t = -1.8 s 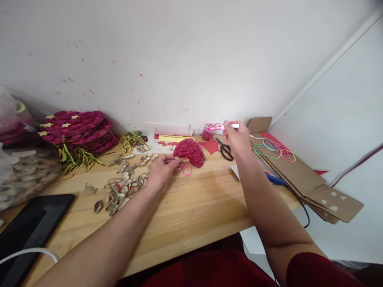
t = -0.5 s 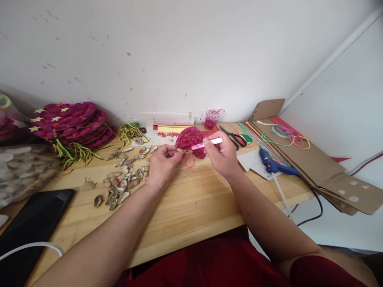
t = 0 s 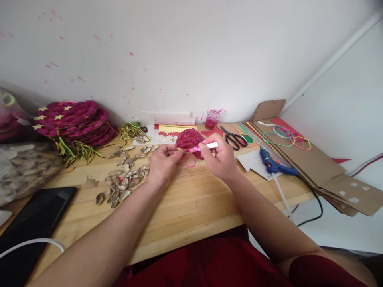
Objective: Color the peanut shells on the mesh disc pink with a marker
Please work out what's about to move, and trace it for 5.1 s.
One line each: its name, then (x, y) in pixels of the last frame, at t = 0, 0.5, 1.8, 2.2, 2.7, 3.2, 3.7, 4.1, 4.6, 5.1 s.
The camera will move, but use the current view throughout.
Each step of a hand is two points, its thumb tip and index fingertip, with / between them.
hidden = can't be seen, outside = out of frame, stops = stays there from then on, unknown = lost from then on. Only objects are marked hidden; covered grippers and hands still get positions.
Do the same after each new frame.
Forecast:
white and pink marker: (202, 147) (201, 151) (198, 152) (195, 154) (198, 151) (198, 151) (200, 150) (199, 150) (201, 147) (203, 147)
right hand: (200, 144)/(204, 148) (197, 149)/(201, 152) (194, 151)/(198, 154) (192, 154)/(195, 157) (195, 151)/(197, 154) (196, 150)/(199, 153) (197, 149)/(199, 152) (197, 148)/(199, 151) (199, 145)/(204, 148) (201, 144)/(206, 148)

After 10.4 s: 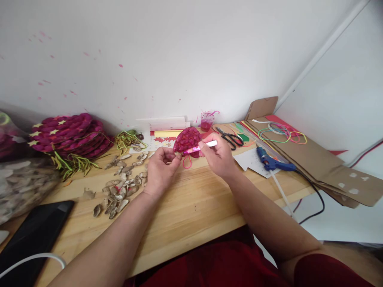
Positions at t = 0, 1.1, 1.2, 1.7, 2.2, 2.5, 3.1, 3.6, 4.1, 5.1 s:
white and pink marker: (200, 147) (201, 146) (202, 145) (202, 145) (201, 146) (200, 146) (201, 146) (202, 146) (196, 151) (192, 154)
right hand: (200, 142)/(204, 146) (200, 140)/(205, 145) (198, 140)/(204, 145) (199, 137)/(205, 143) (198, 139)/(206, 146) (198, 139)/(204, 146) (198, 140)/(205, 147) (199, 140)/(205, 148) (192, 149)/(196, 152) (191, 153)/(193, 156)

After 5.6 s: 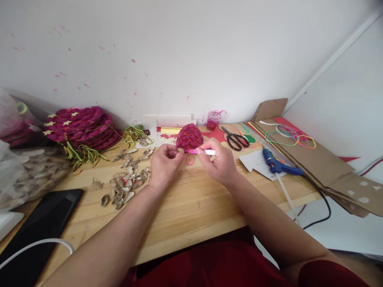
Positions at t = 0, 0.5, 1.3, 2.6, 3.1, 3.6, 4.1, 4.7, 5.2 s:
left hand: (185, 153)/(178, 152) (184, 153)/(179, 152) (186, 149)/(177, 151) (179, 149)/(173, 151) (175, 149)/(174, 148) stops

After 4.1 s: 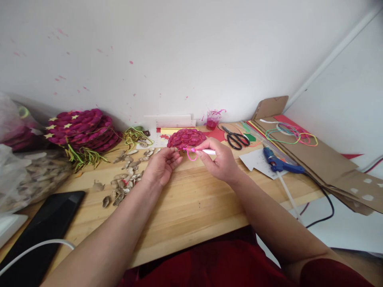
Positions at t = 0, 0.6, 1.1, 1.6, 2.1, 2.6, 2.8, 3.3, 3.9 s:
magenta peanut shell disc: (186, 140) (185, 138) (185, 138) (185, 137) (189, 147) (191, 143) (190, 147) (190, 155) (195, 155)
white and pink marker: (201, 151) (203, 148) (203, 147) (202, 149) (216, 136) stops
left hand: (173, 150)/(173, 148) (175, 150)/(173, 149) (175, 149)/(173, 149) (177, 149)/(173, 150) (178, 149)/(171, 150) (178, 147)/(174, 148) (175, 146)/(173, 149) (178, 144)/(177, 149) (195, 162)/(189, 155)
right hand: (198, 150)/(198, 151) (200, 146)/(201, 148) (200, 147)/(201, 149) (200, 148)/(200, 149) (216, 132)/(216, 136) (217, 130)/(219, 135) stops

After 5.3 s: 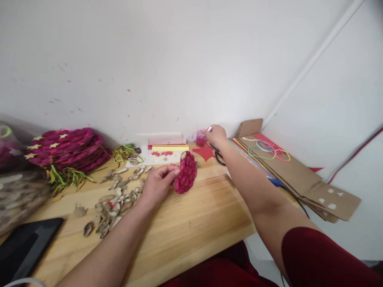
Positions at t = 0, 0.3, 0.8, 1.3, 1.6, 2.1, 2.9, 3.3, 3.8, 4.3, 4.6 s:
white and pink marker: (208, 130) (209, 129) (212, 129) (209, 146) (209, 149) (206, 151) (208, 151) stops
right hand: (202, 131)/(206, 134) (202, 130)/(206, 133) (210, 125)/(211, 130) (212, 136)/(212, 144) (211, 143)/(210, 149) (207, 147)/(206, 151) (209, 144)/(209, 151) (210, 143)/(210, 150) (212, 143)/(211, 150) (210, 145)/(211, 152) (210, 142)/(211, 149)

